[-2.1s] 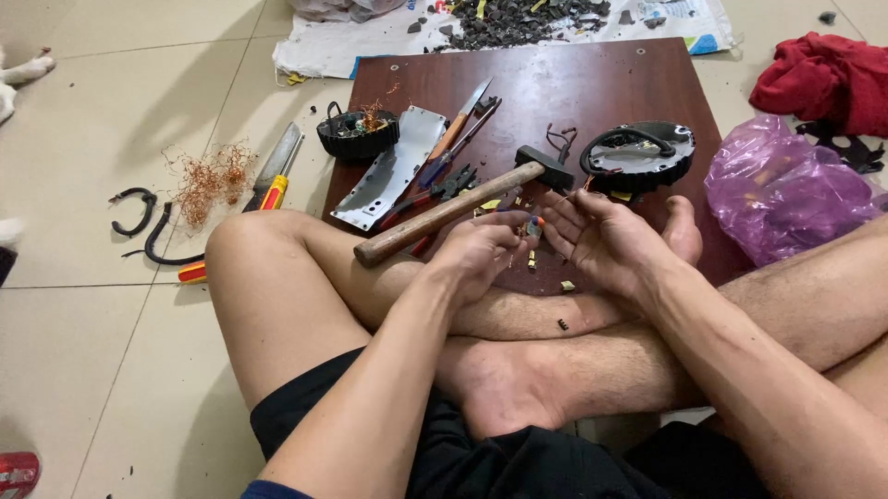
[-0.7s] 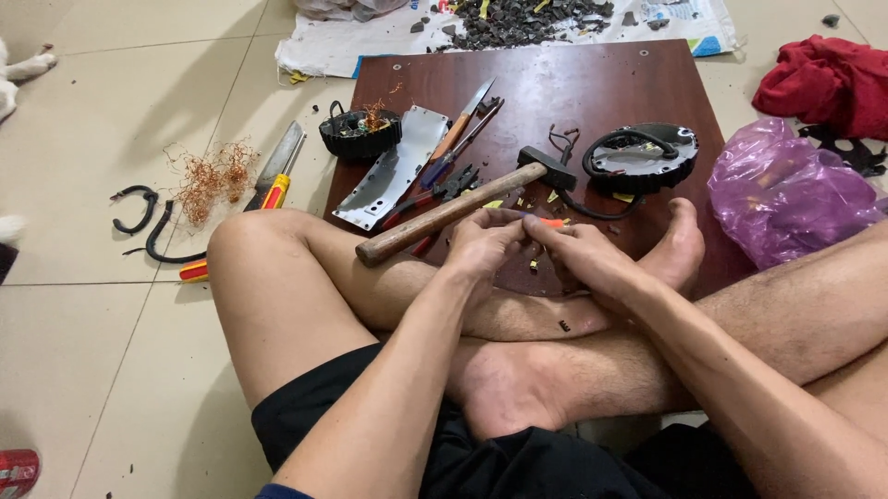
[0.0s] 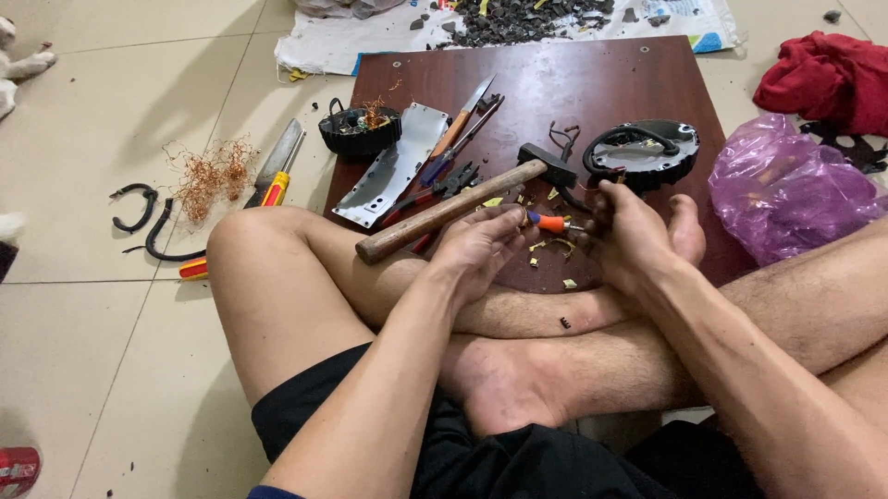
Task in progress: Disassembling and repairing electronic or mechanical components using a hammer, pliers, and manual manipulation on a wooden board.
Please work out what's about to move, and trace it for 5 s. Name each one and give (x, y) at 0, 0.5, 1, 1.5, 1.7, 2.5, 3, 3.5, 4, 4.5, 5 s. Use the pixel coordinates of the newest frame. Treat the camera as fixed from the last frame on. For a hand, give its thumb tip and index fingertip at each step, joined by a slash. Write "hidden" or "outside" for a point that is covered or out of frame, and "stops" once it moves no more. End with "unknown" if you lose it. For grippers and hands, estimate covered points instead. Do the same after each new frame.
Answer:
small copper-wound transformer: (523, 222) (531, 229) (533, 231) (545, 240) (547, 239) hidden hidden (529, 247) (529, 247) (532, 248) (555, 212)
left hand: (523, 212)/(519, 208) (547, 236)/(536, 214) (536, 246)/(537, 218) (554, 246)/(551, 222) (549, 242)/(540, 222) (529, 258)/(530, 237) (554, 221)/(531, 216) (528, 201)/(524, 204) (366, 104)/(364, 112) (416, 130)/(413, 128) (525, 256)/(523, 250)
right hand: (598, 183)/(599, 204) (525, 231)/(529, 253) (553, 214)/(549, 228) (560, 214)/(562, 223) (559, 213)/(564, 221) (575, 197)/(563, 214) (545, 232)/(538, 239) (529, 223)/(532, 209) (561, 239)/(561, 230) (542, 257)/(532, 244) (557, 216)/(553, 203)

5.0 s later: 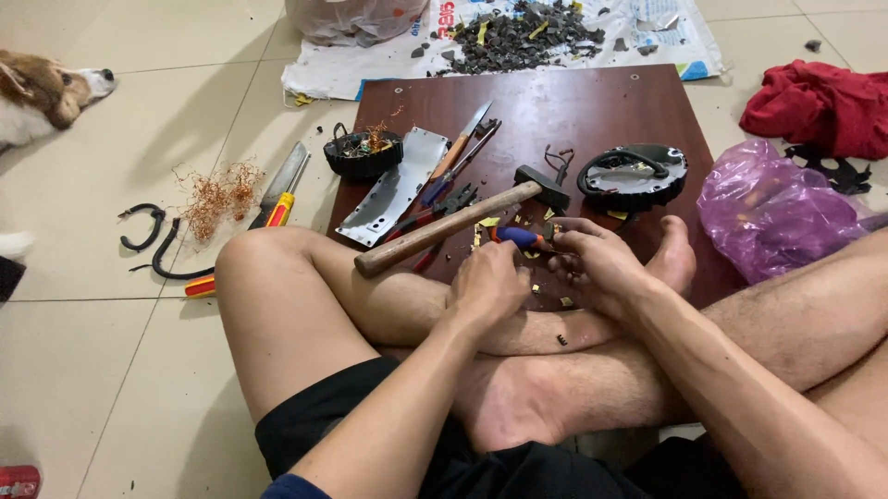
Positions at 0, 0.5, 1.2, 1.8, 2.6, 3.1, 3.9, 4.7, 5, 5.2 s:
wooden-handled hammer: (463, 220) (463, 220) (463, 220) (463, 220) (463, 220) (451, 200) (453, 192) stops
red and black pliers: (434, 215) (434, 215) (434, 215) (434, 215) (434, 215) (444, 219) (455, 223) (494, 220) (507, 225) (507, 225)
small copper-wound transformer: (551, 233) (534, 245) (531, 245) (526, 239) (532, 237) (557, 235) (554, 231) (562, 224) stops
left hand: (522, 275)/(521, 269) (522, 253)/(523, 237) (534, 259)/(526, 240) (519, 249)/(527, 228) (529, 250)/(528, 238) (467, 204)/(457, 194) (458, 258)/(424, 231) (449, 256)/(475, 196) (462, 262)/(481, 202) (463, 265)/(481, 202)
right hand: (553, 237)/(549, 224) (535, 254)/(536, 233) (530, 247)/(525, 246) (527, 246)/(529, 230) (537, 242)/(533, 230) (568, 227)/(564, 227) (568, 230)/(560, 226) (574, 224)/(569, 221) (570, 219)/(574, 228) (565, 220)/(569, 226)

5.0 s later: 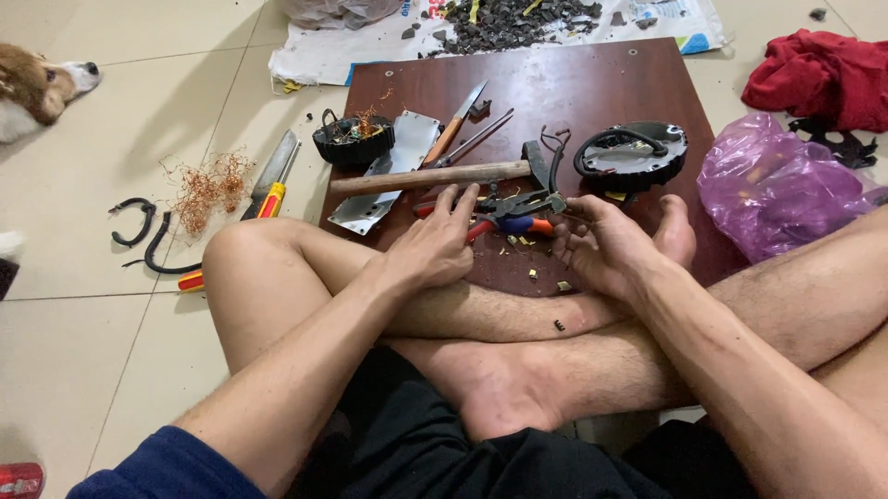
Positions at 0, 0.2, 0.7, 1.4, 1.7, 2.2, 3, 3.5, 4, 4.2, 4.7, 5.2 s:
red and black pliers: (499, 209) (500, 209) (496, 209) (491, 215) (529, 179) (543, 172) (509, 210) (456, 201) (437, 218) stops
small copper-wound transformer: (556, 204) (552, 203) (553, 202) (534, 203) (538, 176) (544, 127) (561, 201) (564, 211) (551, 208) (539, 224) (540, 228) (532, 231)
left hand: (456, 249)/(475, 186) (457, 252)/(475, 187) (455, 247)/(468, 201) (462, 243)/(460, 212) (550, 235)/(526, 223) (559, 222)/(539, 204) (480, 237)/(487, 206) (433, 229)/(441, 192) (480, 215)/(458, 184) (545, 232)/(528, 222) (533, 222)/(530, 232) (527, 220)/(524, 235)
right hand: (566, 201)/(571, 211) (561, 202)/(565, 208) (571, 178)/(561, 201) (555, 189)/(541, 207) (509, 280)/(499, 245) (520, 262)/(522, 234) (571, 183)/(563, 195) (559, 212)/(559, 192) (559, 216)/(556, 208) (544, 229)/(545, 220) (544, 231)/(540, 231) (540, 229)/(535, 236)

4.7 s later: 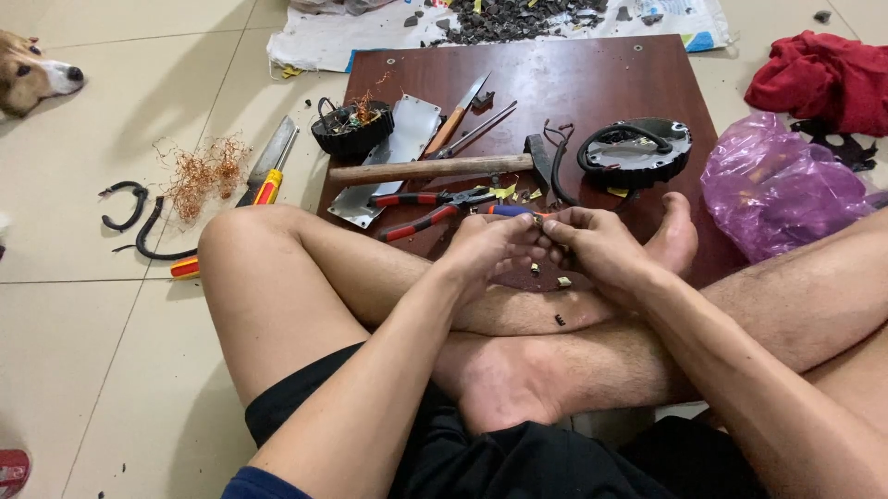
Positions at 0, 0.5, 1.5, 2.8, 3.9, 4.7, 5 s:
small copper-wound transformer: (540, 222) (532, 225) (530, 227) (533, 229) (510, 226) (514, 230) (502, 226)
left hand: (534, 215)/(530, 225) (527, 213)/(524, 228) (538, 235)/(529, 221) (534, 229)/(535, 230) (509, 219)/(521, 218) (519, 216)/(518, 216) (497, 222)/(507, 212)
right hand: (544, 224)/(539, 225) (540, 223)/(534, 230) (538, 234)/(542, 243) (557, 213)/(552, 215) (534, 194)/(523, 227) (546, 218)/(542, 231) (563, 207)/(557, 218)

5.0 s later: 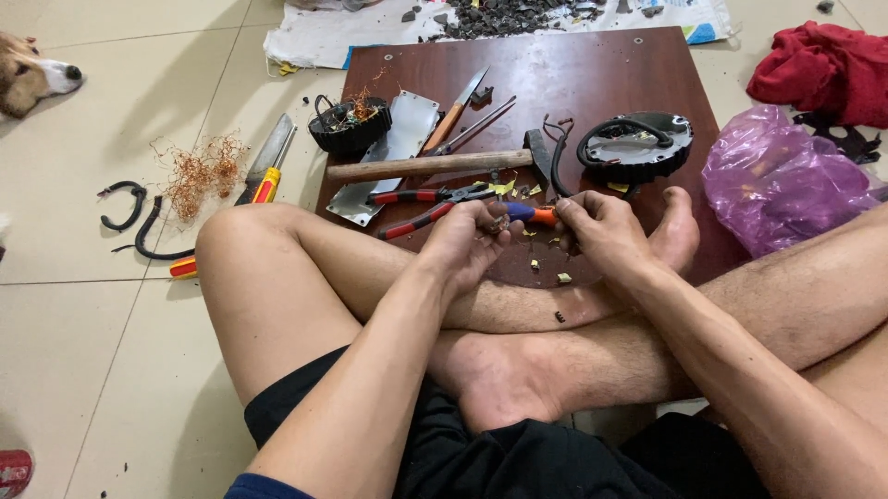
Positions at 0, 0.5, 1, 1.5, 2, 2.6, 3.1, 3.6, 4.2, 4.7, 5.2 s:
small copper-wound transformer: (501, 223) (497, 221) (520, 233) (528, 254) (528, 254) (528, 254) (528, 254) (528, 246) (510, 213) (517, 210) (525, 217)
left hand: (496, 219)/(506, 209) (494, 230)/(510, 203) (529, 247)/(531, 230) (530, 235)/(530, 219) (529, 234)/(532, 229) (341, 84)/(351, 98) (498, 211)/(500, 204) (528, 252)/(528, 240) (507, 206)/(504, 203) (505, 191)/(498, 195) (524, 210)/(524, 203)
right hand: (562, 203)/(556, 214) (582, 185)/(575, 195) (551, 206)/(547, 213) (536, 226)/(536, 243) (532, 224)/(533, 243) (537, 223)/(537, 233) (573, 220)/(568, 213) (540, 256)/(534, 240) (538, 233)/(542, 242) (536, 219)/(539, 224) (527, 227)/(524, 201)

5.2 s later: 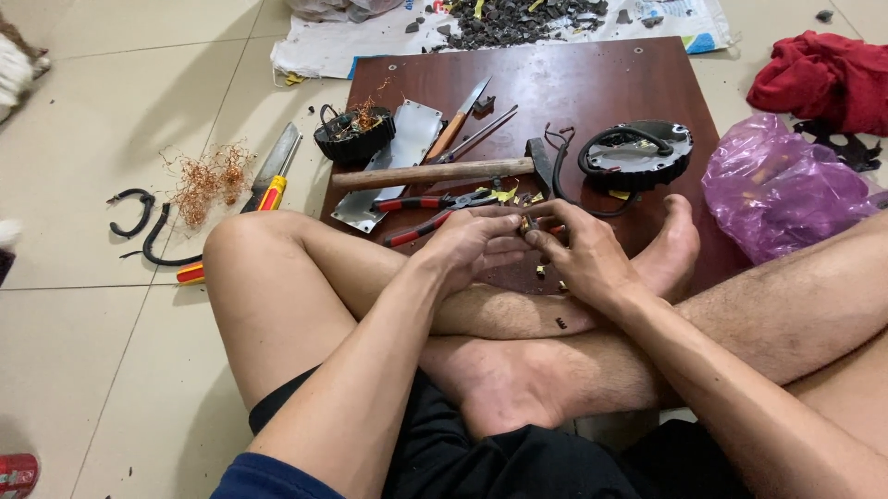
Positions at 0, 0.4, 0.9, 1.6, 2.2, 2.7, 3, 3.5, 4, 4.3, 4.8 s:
small copper-wound transformer: (527, 225) (529, 227) (524, 228) (535, 232) (543, 240) (531, 239) (533, 233) (523, 237) (540, 240) stops
left hand: (526, 217)/(526, 211) (527, 225)/(524, 205) (528, 240)/(525, 209) (533, 244)/(528, 227) (538, 250)/(535, 247) (531, 242)/(524, 227) (532, 251)/(527, 230) (537, 256)/(532, 241) (540, 251)/(537, 238) (537, 255)/(531, 246) (540, 250)/(530, 244)
right hand: (529, 234)/(526, 208) (531, 242)/(528, 212) (529, 242)/(522, 219) (534, 235)/(537, 234) (548, 247)/(548, 247) (538, 230)/(531, 240) (546, 219)/(538, 229) (580, 205)/(573, 212) (546, 237)/(546, 239) (550, 222)/(545, 225) (570, 213)/(563, 217)

